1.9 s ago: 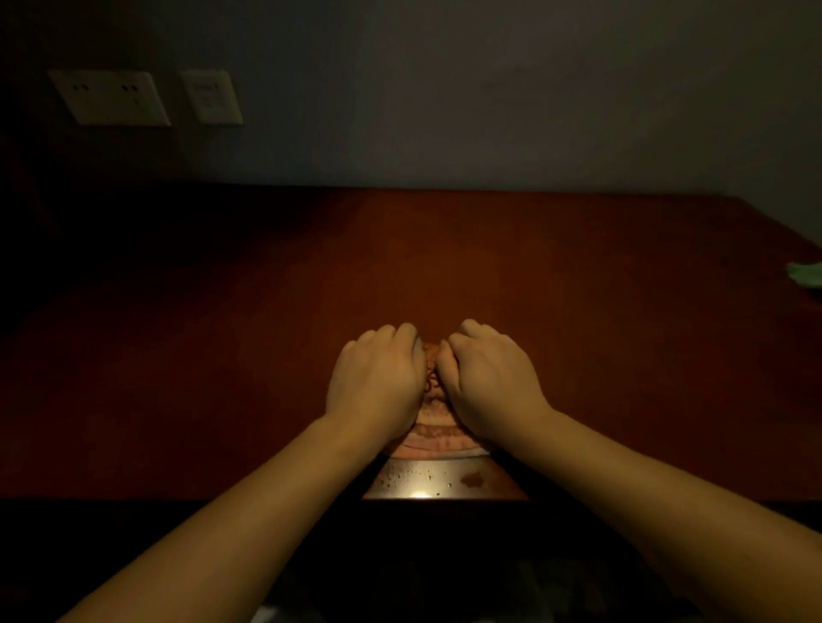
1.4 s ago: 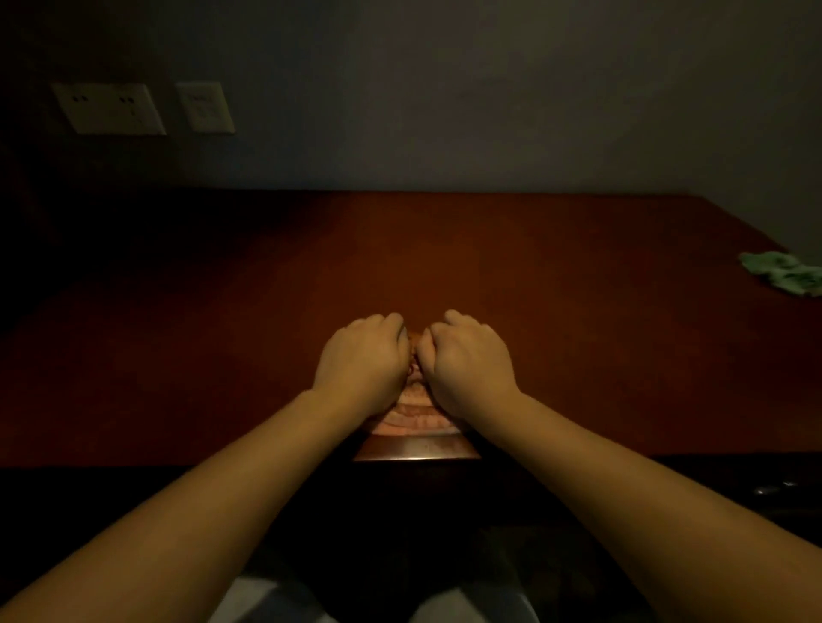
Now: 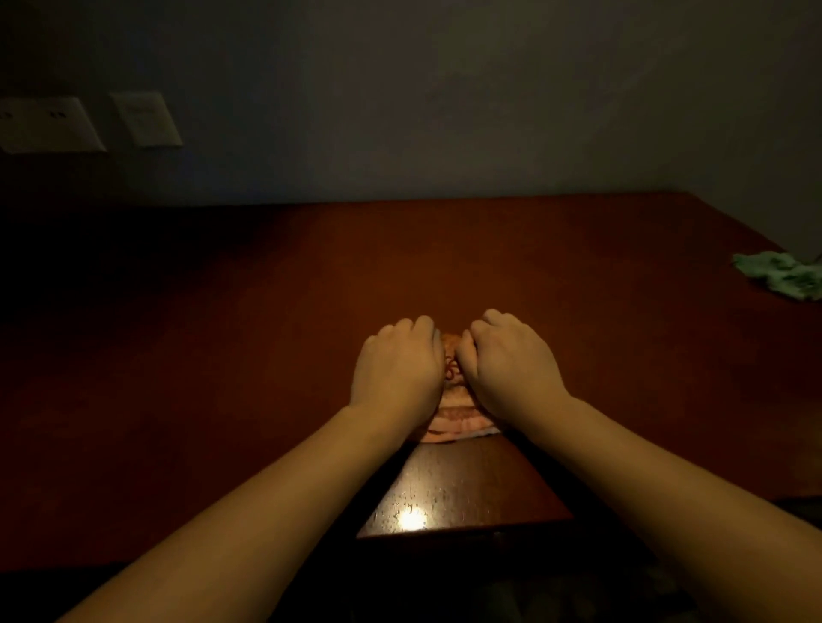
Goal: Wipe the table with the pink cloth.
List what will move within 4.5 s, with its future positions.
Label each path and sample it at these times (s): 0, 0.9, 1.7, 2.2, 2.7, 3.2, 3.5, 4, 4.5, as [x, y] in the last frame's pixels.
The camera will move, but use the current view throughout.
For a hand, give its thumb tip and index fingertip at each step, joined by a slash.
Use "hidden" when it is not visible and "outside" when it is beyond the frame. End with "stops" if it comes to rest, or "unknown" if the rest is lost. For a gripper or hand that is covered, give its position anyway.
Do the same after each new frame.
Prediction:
pink cloth with flower pattern: [453, 379] [434, 295] [424, 264] [423, 250] [419, 240] [415, 227] [411, 218] [412, 206] [464, 204]
left hand: [432, 330]/[429, 347] [422, 256]/[416, 270] [410, 240]/[408, 242] [413, 216]/[409, 230] [407, 207]/[400, 216] [405, 226]/[403, 209] [397, 218]/[398, 203] [399, 204]/[392, 202] [448, 204]/[442, 200]
right hand: [463, 332]/[476, 357] [447, 261]/[456, 274] [438, 232]/[446, 249] [440, 225]/[441, 235] [429, 213]/[436, 223] [429, 227]/[432, 220] [427, 218]/[429, 209] [425, 204]/[429, 198] [478, 203]/[482, 197]

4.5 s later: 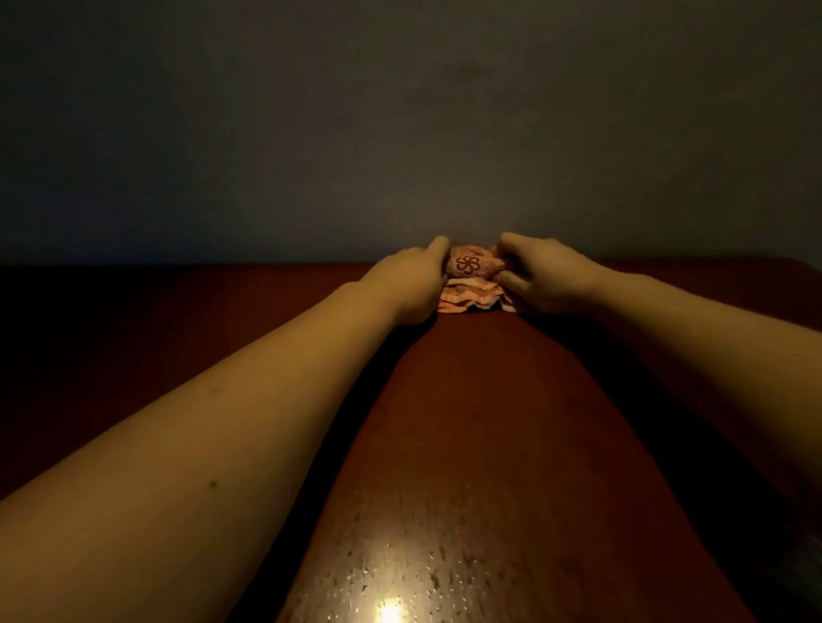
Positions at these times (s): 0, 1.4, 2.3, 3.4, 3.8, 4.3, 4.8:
pink cloth with flower pattern: [470, 274] [502, 333] [541, 419] [585, 559] outside outside outside
left hand: [444, 275]/[435, 266] [481, 339]/[493, 302] [532, 419]/[517, 378] [573, 566]/[543, 492] outside/[562, 551] outside/[590, 613] outside
right hand: [494, 274]/[499, 262] [530, 334]/[533, 317] [577, 420]/[578, 399] [642, 560]/[653, 543] outside outside outside

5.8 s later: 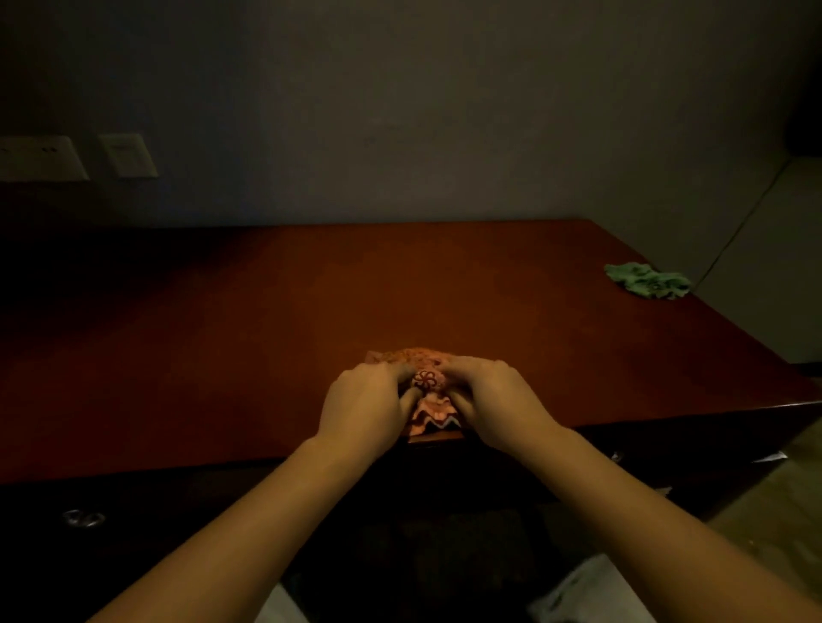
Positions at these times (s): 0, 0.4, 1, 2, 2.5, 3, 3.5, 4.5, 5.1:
pink cloth with flower pattern: [428, 385] [465, 414] [482, 365] [468, 326] [452, 279] [445, 257] [433, 235] [456, 224] [470, 227]
left hand: [423, 382]/[418, 367] [464, 407]/[459, 391] [472, 365]/[471, 342] [459, 320]/[463, 308] [443, 272]/[447, 262] [437, 255]/[439, 249] [426, 232]/[428, 227] [447, 220]/[451, 214] [464, 220]/[466, 216]
right hand: [447, 386]/[433, 367] [488, 414]/[467, 390] [502, 361]/[489, 340] [486, 324]/[479, 324] [465, 277]/[459, 271] [460, 256]/[451, 250] [445, 233]/[438, 228] [469, 225]/[463, 219] [482, 227]/[477, 220]

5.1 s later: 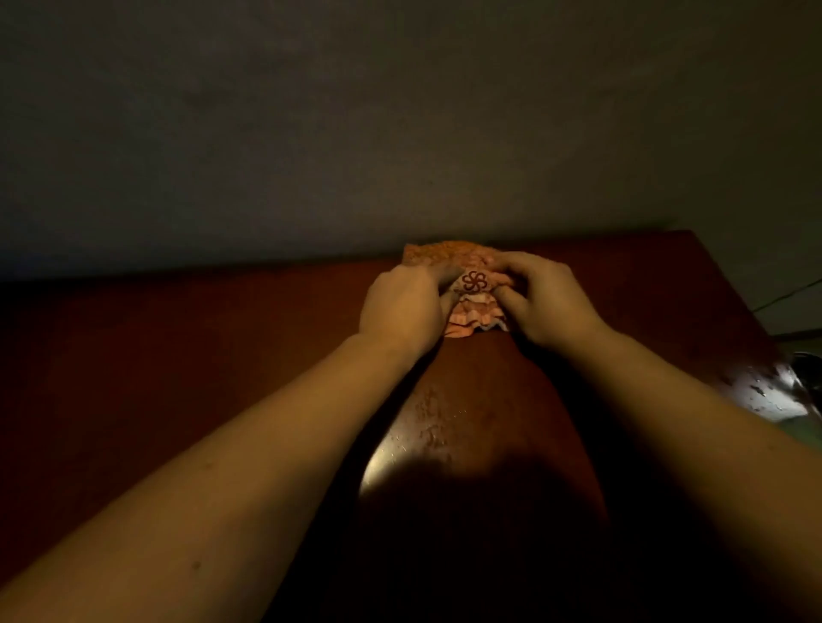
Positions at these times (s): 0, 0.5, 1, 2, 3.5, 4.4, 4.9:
pink cloth with flower pattern: [473, 286] [491, 389] [510, 500] outside outside [614, 576] [552, 399]
left hand: [462, 281]/[466, 258] [479, 397]/[475, 363] [500, 506]/[496, 460] outside outside [611, 605]/[594, 556] [549, 401]/[541, 381]
right hand: [496, 289]/[487, 264] [520, 391]/[501, 359] [548, 506]/[524, 460] outside/[567, 605] outside [644, 588]/[614, 532] [571, 396]/[544, 361]

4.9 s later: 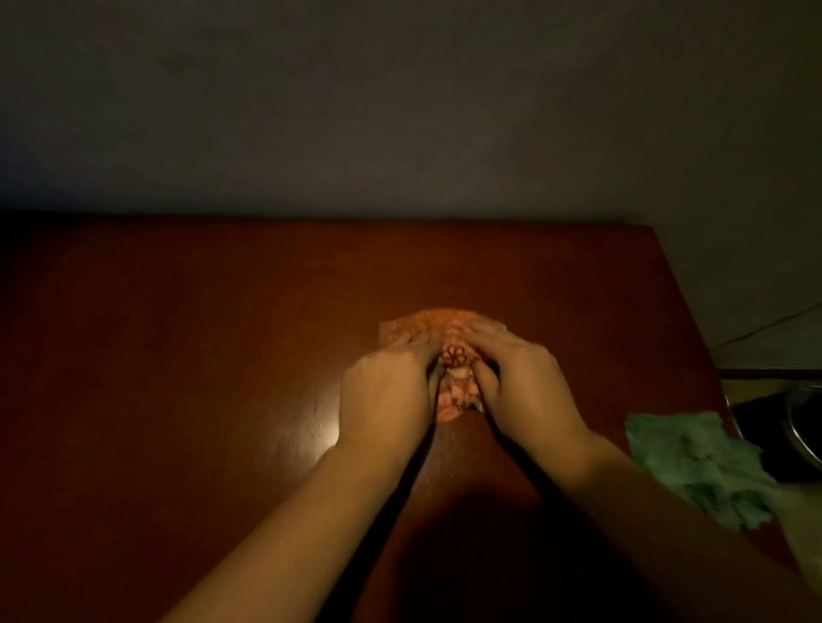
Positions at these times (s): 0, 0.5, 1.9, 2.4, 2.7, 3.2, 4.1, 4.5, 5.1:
pink cloth with flower pattern: [455, 358] [439, 320] [554, 269] [553, 303] [549, 353] [551, 546] outside outside outside
left hand: [444, 356]/[447, 340] [431, 322]/[437, 302] [546, 265]/[552, 246] [541, 298]/[554, 276] [535, 346]/[547, 321] [529, 541]/[543, 505] outside outside outside
right hand: [476, 359]/[457, 325] [460, 327]/[446, 301] [579, 276]/[566, 252] [580, 308]/[568, 284] [579, 355]/[559, 334] [586, 569]/[556, 517] outside outside outside

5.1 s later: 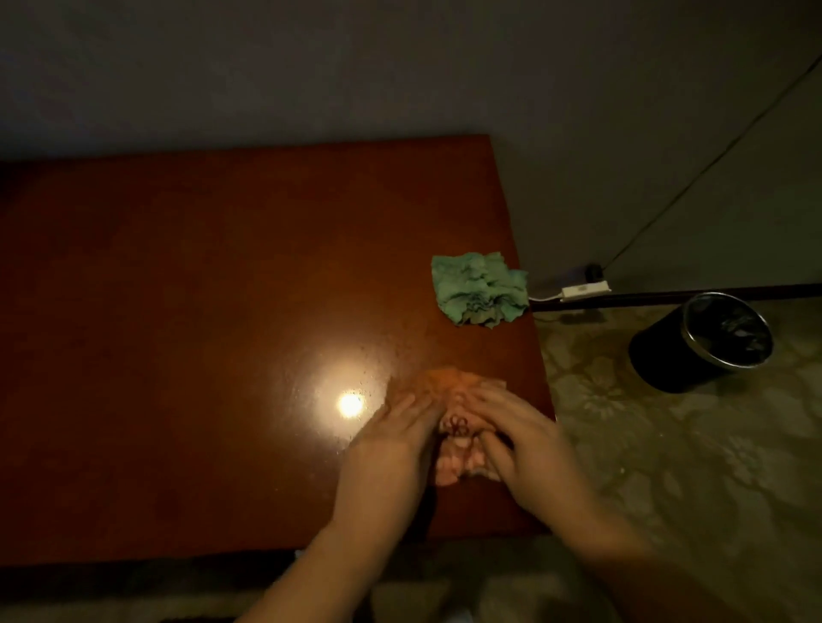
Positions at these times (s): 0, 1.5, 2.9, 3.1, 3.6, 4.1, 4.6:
pink cloth with flower pattern: [456, 424] [474, 320] [437, 233] [473, 222] [469, 162] [427, 149] [398, 193]
green cloth: [479, 288] [489, 265] [465, 378] stops
left hand: [432, 443]/[441, 401] [469, 327]/[470, 301] [419, 243]/[426, 223] [456, 227]/[462, 211] [448, 162]/[459, 144] [404, 149]/[418, 132] [384, 199]/[388, 183]
right hand: [482, 435]/[460, 393] [494, 242]/[482, 227] [455, 236]/[439, 212] [490, 227]/[476, 197] [482, 169]/[474, 147] [440, 155]/[431, 136] [420, 201]/[404, 177]

